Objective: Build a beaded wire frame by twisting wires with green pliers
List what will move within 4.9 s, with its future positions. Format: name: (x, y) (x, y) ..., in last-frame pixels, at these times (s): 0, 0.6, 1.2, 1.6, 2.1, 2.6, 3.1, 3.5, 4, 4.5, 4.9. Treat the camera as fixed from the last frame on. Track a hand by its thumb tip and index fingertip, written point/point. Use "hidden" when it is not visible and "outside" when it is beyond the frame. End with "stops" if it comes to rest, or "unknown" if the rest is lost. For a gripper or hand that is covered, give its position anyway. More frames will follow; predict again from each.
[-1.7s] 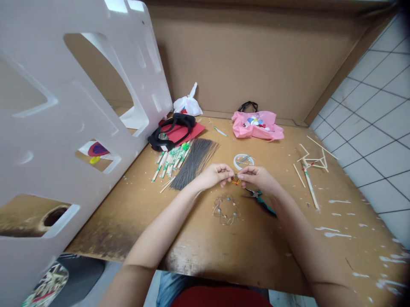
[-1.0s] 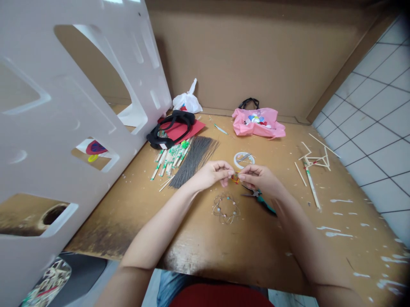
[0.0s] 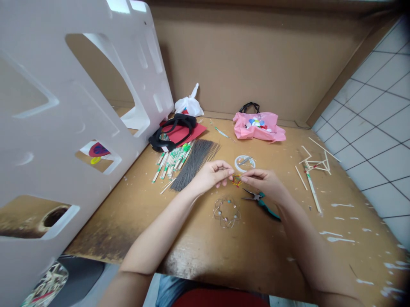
green-handled pliers: (259, 198) (260, 198) (273, 192) (269, 182) (270, 182) (275, 186) (277, 175) (256, 180) (255, 178) (257, 187) (258, 197)
left hand: (237, 172)/(234, 174) (238, 177)/(235, 178) (239, 175)/(234, 178) (239, 176)/(233, 179) (239, 176)/(233, 179) (240, 177)/(237, 179) (233, 171)/(223, 180) (232, 168)/(222, 176) (233, 168)/(221, 176) (232, 172)/(222, 181) (229, 170)/(221, 179)
right hand: (240, 179)/(241, 180) (268, 212)/(259, 189) (275, 195)/(274, 187) (274, 184)/(273, 174) (273, 184)/(274, 176) (291, 198)/(288, 194) (288, 183)/(283, 175) (267, 176)/(265, 170) (267, 176)/(262, 170) (269, 198)/(263, 194) (267, 204)/(260, 191)

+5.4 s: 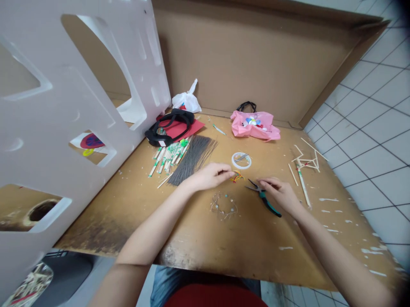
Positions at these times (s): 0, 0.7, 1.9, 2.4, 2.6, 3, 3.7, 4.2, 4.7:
beaded silver wire frame: (224, 206) (224, 206) (225, 193) (225, 193) (224, 194) (222, 194) (220, 195) (223, 196) (225, 196)
left hand: (235, 175)/(228, 182) (230, 190)/(226, 189) (227, 184)/(222, 183) (229, 188)/(223, 182) (228, 188)/(224, 182) (226, 188)/(222, 182) (224, 186)/(221, 181) (224, 189)/(223, 183) (230, 192)/(228, 192)
right hand: (261, 183)/(255, 183) (244, 178)/(244, 181) (232, 189)/(233, 196) (232, 191)/(233, 198) (231, 193)/(232, 199) (230, 195)/(231, 201) (231, 196)/(228, 200) (232, 192)/(230, 196) (231, 191)/(229, 195)

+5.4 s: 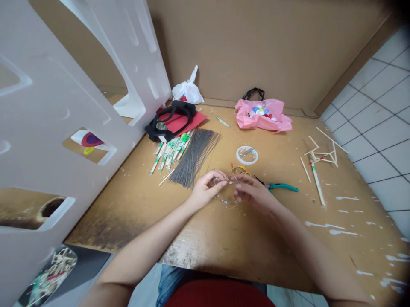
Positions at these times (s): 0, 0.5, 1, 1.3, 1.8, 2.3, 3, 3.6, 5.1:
left hand: (227, 183)/(225, 183) (227, 184)/(226, 185) (229, 186)/(230, 186) (229, 187)/(235, 184) (228, 188)/(236, 186) (228, 190)/(233, 190) (226, 179)/(227, 184) (226, 181)/(227, 187) (224, 180)/(225, 183)
right hand: (235, 185)/(232, 181) (236, 189)/(235, 184) (235, 188)/(236, 187) stops

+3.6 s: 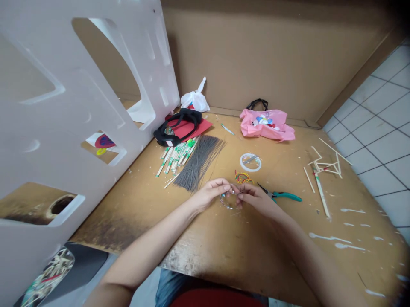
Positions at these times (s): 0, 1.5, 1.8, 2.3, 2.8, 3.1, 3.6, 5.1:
green-handled pliers: (273, 195) (273, 195) (273, 195) (273, 195) (273, 195) (273, 195) (273, 195) (277, 209)
left hand: (230, 187)/(231, 192) (229, 185)/(229, 189) (229, 182)/(228, 187) (232, 186)/(230, 190) (237, 197)/(232, 194) (237, 196)/(232, 195) (236, 192)/(230, 197) (235, 200)/(230, 204)
right hand: (237, 196)/(236, 196) (238, 196)/(237, 194) (238, 197)/(237, 196) (236, 196)/(236, 198) (234, 197)/(235, 200) (234, 197)/(236, 200) (247, 200)/(244, 194) (290, 217)/(275, 203)

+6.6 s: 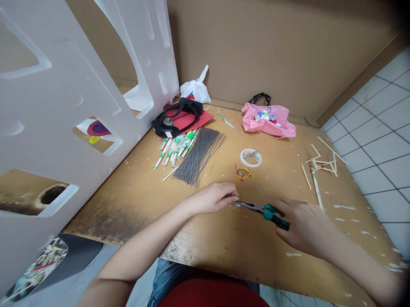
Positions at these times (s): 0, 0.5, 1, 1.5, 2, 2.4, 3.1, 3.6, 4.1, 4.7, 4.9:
green-handled pliers: (266, 211) (268, 211) (268, 211) (274, 207) (272, 211) (272, 212) (270, 212) (284, 205) (282, 205) (271, 210) (269, 209)
left hand: (238, 198)/(234, 202) (238, 198)/(236, 197) (235, 195)/(232, 194) (230, 203)/(232, 199) (229, 203)/(232, 199) (230, 204)/(233, 200) (233, 201)/(232, 197) (230, 194)/(227, 191) (225, 193)/(223, 191) (231, 202)/(230, 197) (230, 202)/(230, 197)
right hand: (281, 221)/(271, 212) (283, 222)/(274, 217) (281, 223)/(273, 214) (283, 211)/(277, 200) (282, 215)/(279, 206) (284, 217)/(281, 211) (284, 220)/(278, 211) (294, 216)/(288, 200) (291, 216)/(282, 200) (278, 214)/(275, 205) (276, 215)/(274, 206)

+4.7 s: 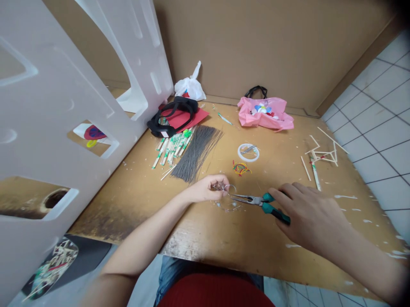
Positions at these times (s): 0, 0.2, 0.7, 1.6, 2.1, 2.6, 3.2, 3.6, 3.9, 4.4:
green-handled pliers: (264, 202) (262, 202) (263, 204) (271, 193) (243, 196) (257, 185) (252, 185) (260, 189) (257, 189) (257, 191)
beaded silver wire frame: (225, 195) (226, 194) (226, 194) (228, 191) (226, 191) (228, 184) (227, 185) (224, 181) (225, 182) (227, 184)
left hand: (227, 197)/(226, 192) (225, 197)/(226, 192) (225, 196)/(226, 192) (230, 191)/(227, 188) (236, 193)/(233, 188) (231, 180)/(231, 175) (231, 181)/(228, 179) (227, 176)/(224, 176) (230, 179)/(225, 178) (228, 178)/(227, 179)
right hand: (274, 207)/(271, 198) (272, 207)/(270, 199) (273, 209)/(271, 200) (279, 206)/(268, 191) (249, 213)/(238, 203) (256, 202)/(243, 189) (251, 202)/(239, 190) (267, 198)/(261, 186) (263, 197)/(260, 186) (262, 198)/(258, 188)

